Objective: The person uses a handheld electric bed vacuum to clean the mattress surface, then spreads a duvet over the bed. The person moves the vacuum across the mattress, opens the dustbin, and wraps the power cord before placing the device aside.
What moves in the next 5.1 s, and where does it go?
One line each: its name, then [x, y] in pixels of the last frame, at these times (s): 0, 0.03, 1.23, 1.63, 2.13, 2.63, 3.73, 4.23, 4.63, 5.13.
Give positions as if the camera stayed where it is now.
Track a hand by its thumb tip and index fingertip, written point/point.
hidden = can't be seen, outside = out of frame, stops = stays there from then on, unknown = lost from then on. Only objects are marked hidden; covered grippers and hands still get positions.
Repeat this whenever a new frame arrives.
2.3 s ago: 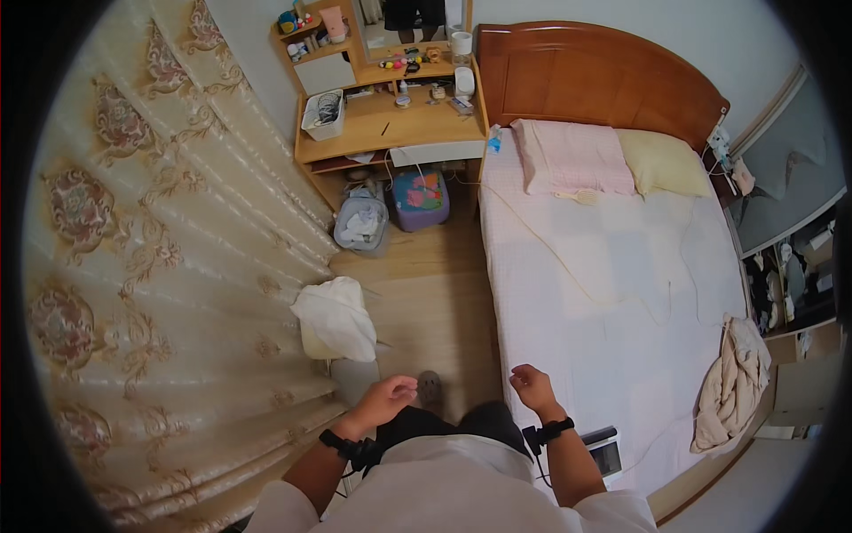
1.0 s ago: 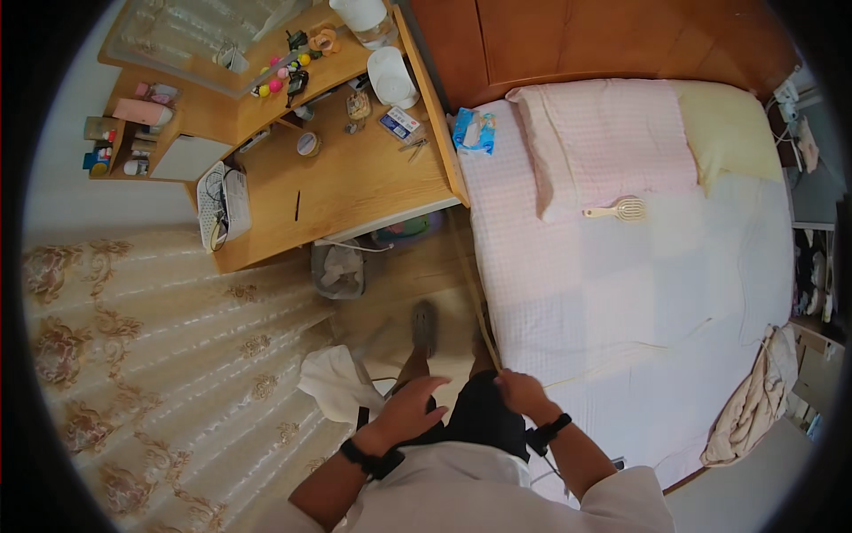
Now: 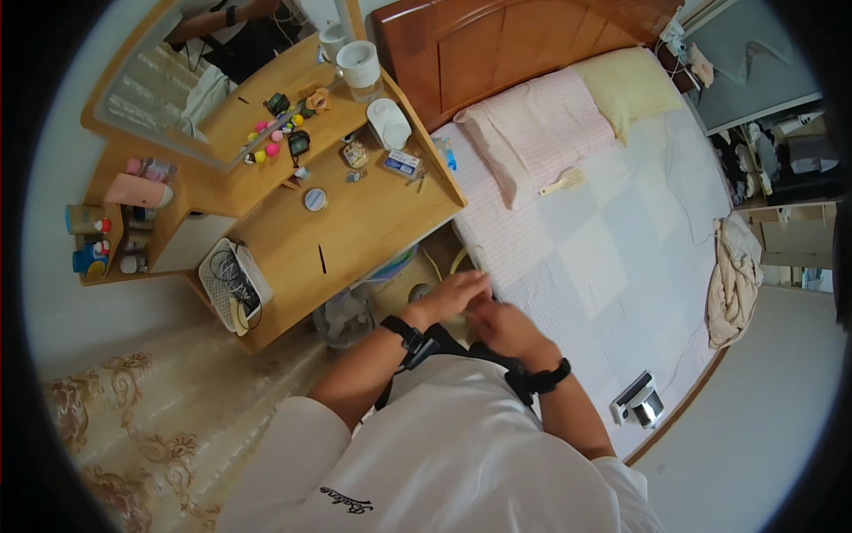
yellow cable: [459, 261] [461, 268] [476, 285] [427, 245] [419, 302] [396, 255] [402, 240] [382, 228] [390, 245] [372, 211]
small round tin with blue-white lid: [315, 200] [315, 200] [315, 200] [315, 200] [315, 200] [315, 200] [315, 200] [315, 200] [315, 200] [380, 208]
left hand: [479, 267]/[473, 293] [485, 275]/[475, 302] [474, 285]/[462, 312] [407, 228]/[401, 252] [453, 265]/[446, 287] [384, 234]/[384, 261] [393, 220]/[399, 251] [370, 205]/[364, 207] [397, 251]/[389, 235] [394, 241]/[373, 222]
right hand: [489, 325]/[485, 321] [485, 320]/[480, 315] [486, 297]/[487, 296] [499, 299]/[498, 303] [448, 294]/[449, 291] [462, 241]/[464, 233] [409, 230]/[409, 223] [397, 217]/[406, 221] [359, 211]/[360, 194] [385, 226]/[376, 195]

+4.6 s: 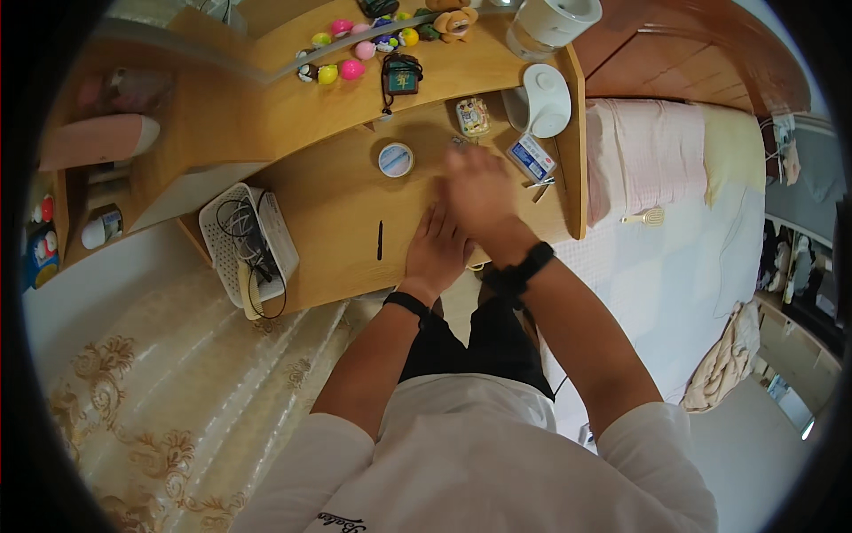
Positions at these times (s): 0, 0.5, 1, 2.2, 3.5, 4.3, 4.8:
yellow cable: [466, 240] [463, 195] [471, 213] stops
small round tin with blue-white lid: [395, 160] [482, 204] [465, 213] [465, 213] [465, 213] [465, 213] hidden
cream hairbrush: [646, 216] [646, 216] [646, 216] [646, 216] [427, 210] stops
left hand: [467, 244]/[463, 218] [473, 236]/[456, 206] [469, 249]/[442, 191] [470, 277]/[465, 241] [426, 254]/[412, 236] [481, 293]/[478, 276] [594, 394]/[598, 388]
right hand: [442, 185]/[450, 162] [474, 223]/[480, 180] [498, 249]/[523, 210] [624, 242]/[615, 246] [462, 249]/[476, 249] [567, 316]/[576, 310] [594, 419]/[593, 416]

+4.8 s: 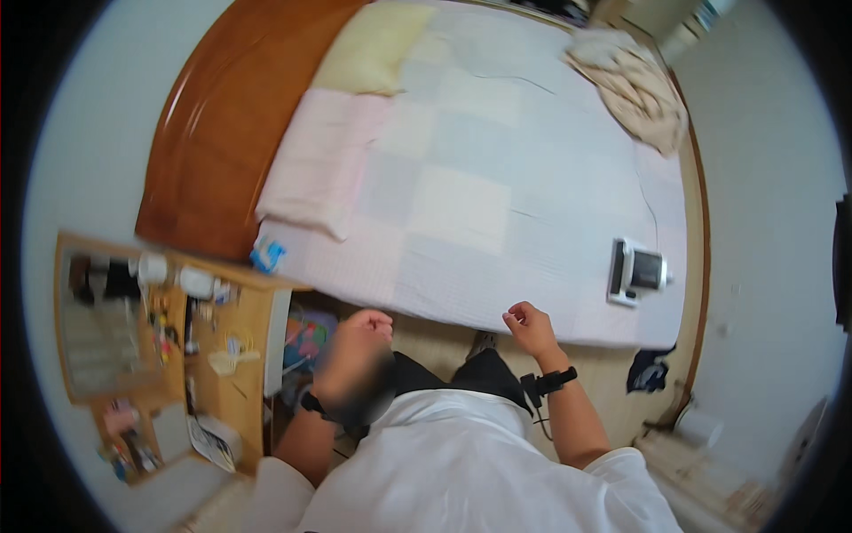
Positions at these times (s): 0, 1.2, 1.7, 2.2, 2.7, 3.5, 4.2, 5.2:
white handheld bed vacuum: [639, 272] [639, 270] [632, 276] [618, 253] [602, 183] [605, 237] [553, 124] [578, 194]
left hand: [387, 329]/[388, 321] [559, 316]/[553, 312] [542, 265]/[533, 235] [540, 268]/[511, 233] [541, 266]/[510, 241] [530, 256]/[503, 223] [508, 240]/[468, 210] [496, 228]/[460, 199]
right hand: [506, 316]/[513, 313] [660, 282]/[659, 279] [658, 307]/[654, 305] [648, 287]/[640, 290] [621, 215]/[616, 218] [622, 271]/[624, 263] [573, 150]/[575, 149] [607, 227]/[604, 219]

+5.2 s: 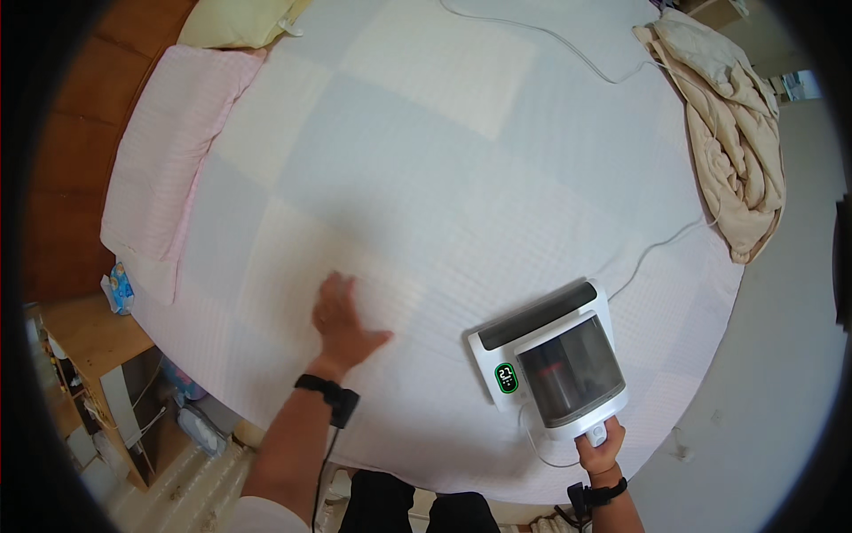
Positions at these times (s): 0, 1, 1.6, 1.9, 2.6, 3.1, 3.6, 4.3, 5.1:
white handheld bed vacuum: [559, 365] [457, 65] [474, 354] [413, 175] outside [355, 73] outside [460, 283] [559, 56]
left hand: [389, 342]/[337, 273] [361, 320]/[300, 254] [307, 292]/[261, 223] [282, 270]/[238, 212] [283, 273]/[242, 219] [283, 277]/[245, 223] [282, 273]/[250, 226] [275, 274]/[233, 211] [276, 275]/[233, 213]
right hand: [581, 428]/[586, 408] [486, 97]/[492, 104] [499, 432]/[505, 413] [433, 253]/[439, 241] outside/[381, 4] [362, 112]/[369, 111] outside [468, 366]/[476, 355] [593, 86]/[590, 94]

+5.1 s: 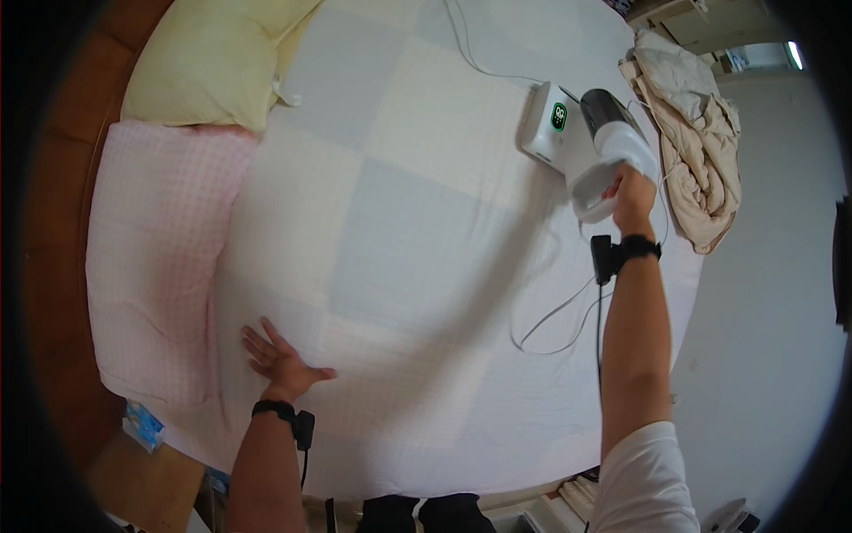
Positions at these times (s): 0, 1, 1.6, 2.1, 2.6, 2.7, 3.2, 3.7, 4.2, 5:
white handheld bed vacuum: [590, 137] [517, 379] [520, 298] [496, 460] [366, 424] [330, 394] [357, 409] [462, 471] [280, 392] [387, 468]
left hand: [330, 372]/[257, 320] [418, 426]/[392, 375] [415, 423]/[394, 369] [533, 504]/[548, 477] [412, 476]/[433, 444] [387, 436]/[396, 404] [407, 441]/[403, 412] [509, 507]/[507, 484] [299, 438]/[257, 403] [460, 496]/[452, 471]
right hand: [619, 173]/[615, 179] [527, 443]/[529, 433] [526, 342]/[527, 330] [541, 489]/[537, 481] [402, 474]/[412, 460] [366, 446]/[375, 431] [394, 455]/[396, 435] [502, 506]/[505, 501] [296, 436]/[311, 430] [432, 506]/[436, 491]

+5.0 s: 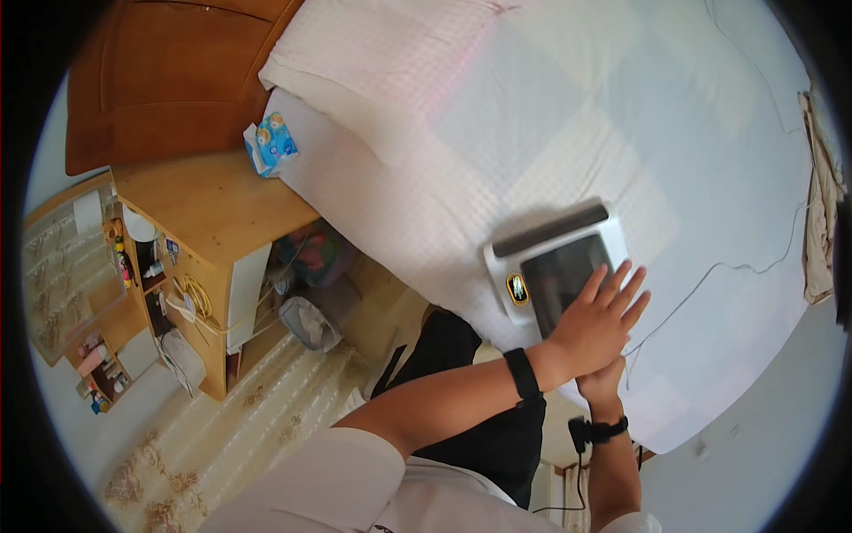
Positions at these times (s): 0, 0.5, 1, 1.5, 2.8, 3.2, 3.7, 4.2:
white handheld bed vacuum: [564, 277] [537, 297] [354, 218] [424, 251] [384, 213] [497, 287] [426, 239] [340, 155]
pink checked pillow: [379, 64] [379, 64] [379, 64] [379, 64] [379, 64] [379, 64] [388, 43] [349, 26]
left hand: [627, 338]/[646, 293] [587, 356]/[594, 314] [387, 258]/[366, 215] [478, 299]/[459, 251] [419, 264]/[399, 212] [442, 274]/[427, 231] [347, 92]/[353, 94] [277, 21]/[304, 15]
right hand: [576, 352]/[586, 336] [585, 371]/[591, 364] [391, 293]/[397, 280] [470, 330]/[476, 315] [423, 298]/[431, 282] [532, 358]/[535, 349] [458, 321]/[462, 316] [342, 218]/[351, 196]

